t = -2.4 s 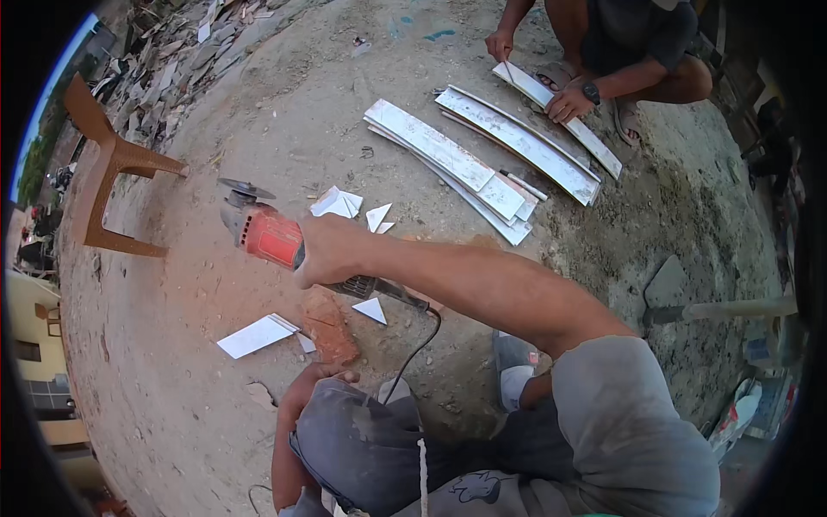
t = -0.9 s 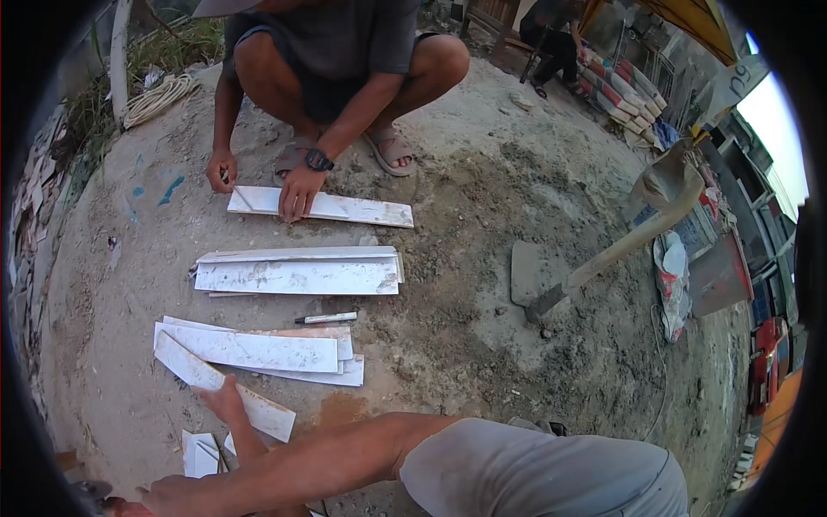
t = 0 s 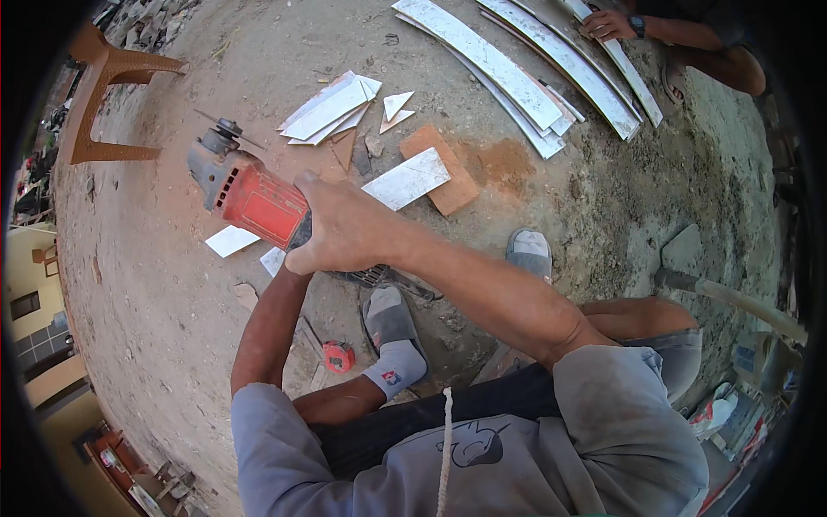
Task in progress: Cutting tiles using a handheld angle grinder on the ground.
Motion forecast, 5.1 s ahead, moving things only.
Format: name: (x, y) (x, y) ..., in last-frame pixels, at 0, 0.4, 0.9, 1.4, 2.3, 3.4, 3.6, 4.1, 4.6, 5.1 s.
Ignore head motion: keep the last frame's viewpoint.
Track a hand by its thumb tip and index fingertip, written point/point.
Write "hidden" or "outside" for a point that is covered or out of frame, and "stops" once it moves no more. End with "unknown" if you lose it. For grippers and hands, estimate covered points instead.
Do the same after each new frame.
red and grey angle grinder: (269, 208) (341, 185) (401, 127) (389, 178) (348, 182) (345, 217) (345, 217) (338, 234) (349, 223) (347, 225)
long white tile strip: (375, 198) (327, 216) (341, 203) (331, 209) (318, 211) (346, 196) (334, 207) (305, 222) (297, 219) (300, 214)
left hand: (363, 245)/(362, 206) (346, 231)/(352, 194) (336, 224)/(340, 185) (329, 216)/(302, 200) (253, 259)/(233, 223) (305, 245)/(283, 214) (293, 260)/(269, 230) (267, 274)/(245, 244) (340, 245)/(311, 205) (330, 246)/(299, 217)
right hand: (301, 256)/(312, 203) (348, 232)/(354, 185) (401, 173)/(407, 140) (407, 220)/(409, 179) (358, 223)/(365, 179) (359, 251)/(370, 212) (360, 253)/(371, 211) (354, 266)/(361, 225) (364, 255)/(373, 217) (365, 253)/(372, 217)

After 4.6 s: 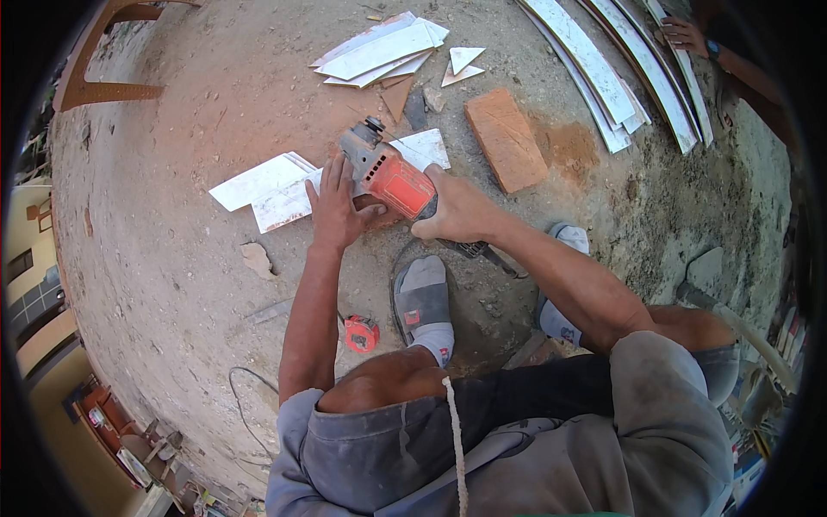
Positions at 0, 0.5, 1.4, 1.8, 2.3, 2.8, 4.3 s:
long white tile strip: (349, 180) (355, 173) (362, 171) (370, 167) (375, 165) stops
left hand: (377, 209)/(348, 159) (365, 209)/(332, 172) (327, 199)/(324, 195) (322, 202)/(318, 198) stops

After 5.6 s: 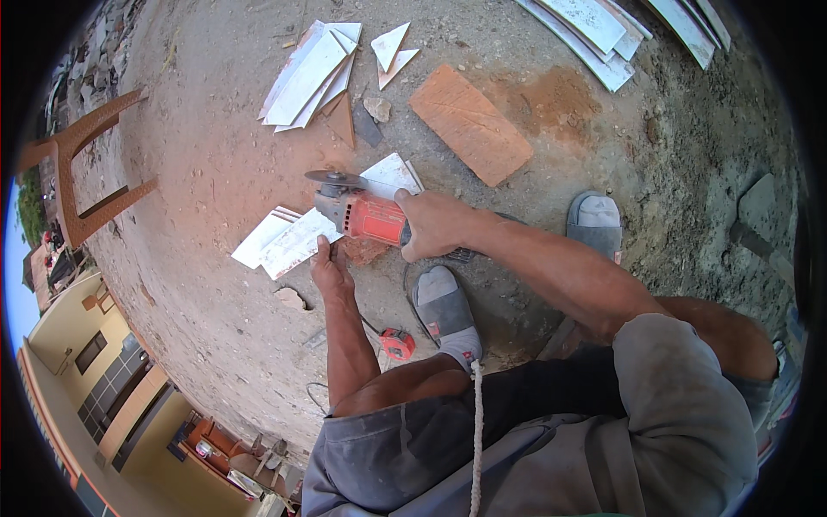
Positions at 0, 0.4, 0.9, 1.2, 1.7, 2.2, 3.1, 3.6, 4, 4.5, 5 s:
red and grey angle grinder: (376, 220) (373, 217) (381, 221) (376, 218) (376, 219) (386, 223) (391, 224) (389, 223) (392, 224) (396, 224) (400, 226)
right hand: (412, 251)/(410, 204) (407, 248)/(407, 204) (416, 254)/(414, 208) (410, 251)/(409, 207) (410, 251)/(411, 208) (420, 254)/(417, 206) (425, 259)/(423, 211) (424, 257)/(421, 210) (427, 258)/(424, 211) (430, 257)/(428, 212) (435, 258)/(432, 214)

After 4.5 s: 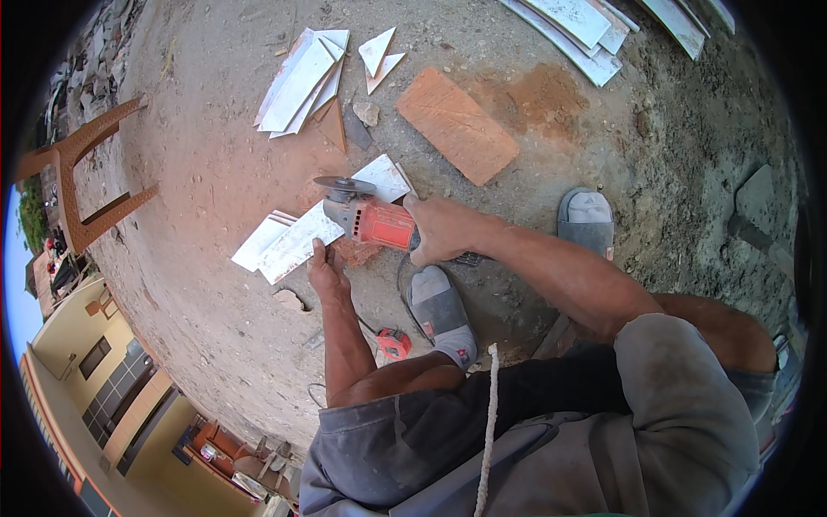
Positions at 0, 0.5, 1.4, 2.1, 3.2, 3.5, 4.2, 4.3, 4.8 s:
red and grey angle grinder: (386, 225) (390, 227) (398, 230) (401, 230) (409, 231) (402, 229) (417, 234) (419, 235) (408, 231)
right hand: (420, 257)/(418, 213) (425, 258)/(422, 215) (432, 261)/(429, 216) (434, 262)/(432, 216) (444, 262)/(438, 215) (435, 260)/(434, 216) (452, 268)/(446, 215) (452, 266)/(446, 214) (441, 262)/(439, 216)

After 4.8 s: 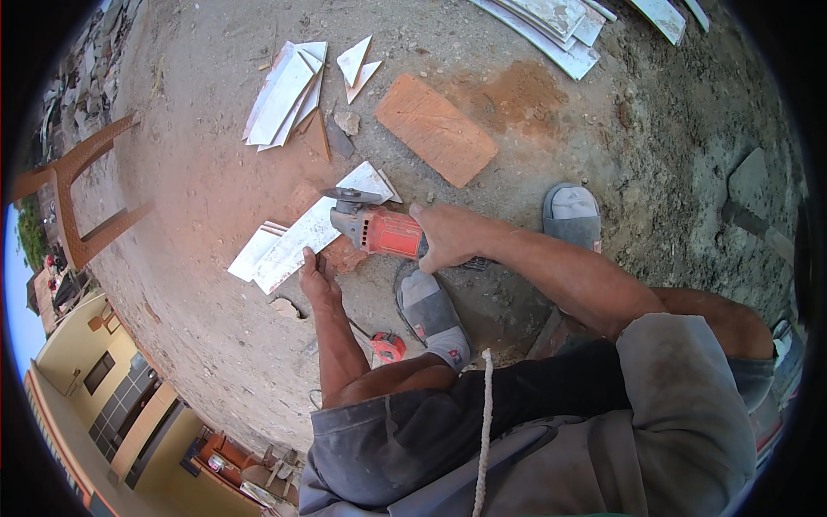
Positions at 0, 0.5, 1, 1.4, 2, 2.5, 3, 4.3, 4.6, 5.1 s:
red and grey angle grinder: (394, 235) (398, 237) (403, 239) (401, 238) (405, 238) (400, 238) (408, 240) (393, 237) (406, 239) (409, 211)

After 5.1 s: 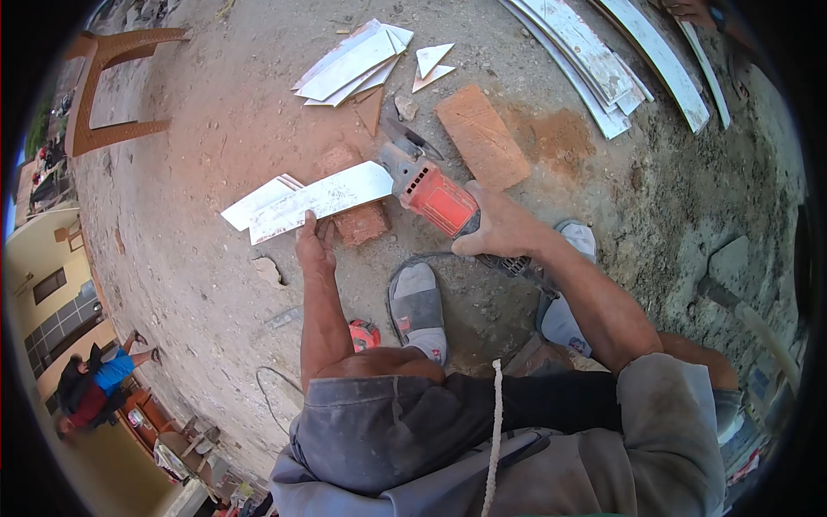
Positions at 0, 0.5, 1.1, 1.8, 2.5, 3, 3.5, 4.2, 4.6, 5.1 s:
red and grey angle grinder: (442, 202) (437, 195) (443, 187) (451, 177) (441, 184) (415, 195) (376, 203) stops
long white tile strip: (319, 202) (313, 218) (346, 196) (351, 202) (352, 188) (367, 181) stops
left hand: (307, 213)/(308, 210) (299, 223)/(301, 212) (346, 202)/(333, 195) (343, 233)/(330, 191) (308, 204)/(313, 199) (330, 200)/(329, 194) (326, 197)/(327, 192) stops
right hand: (460, 251)/(462, 202) (445, 247)/(453, 199) (446, 243)/(455, 194) (454, 230)/(464, 185) (447, 235)/(454, 191) (421, 239)/(438, 192) (388, 242)/(404, 199) stops

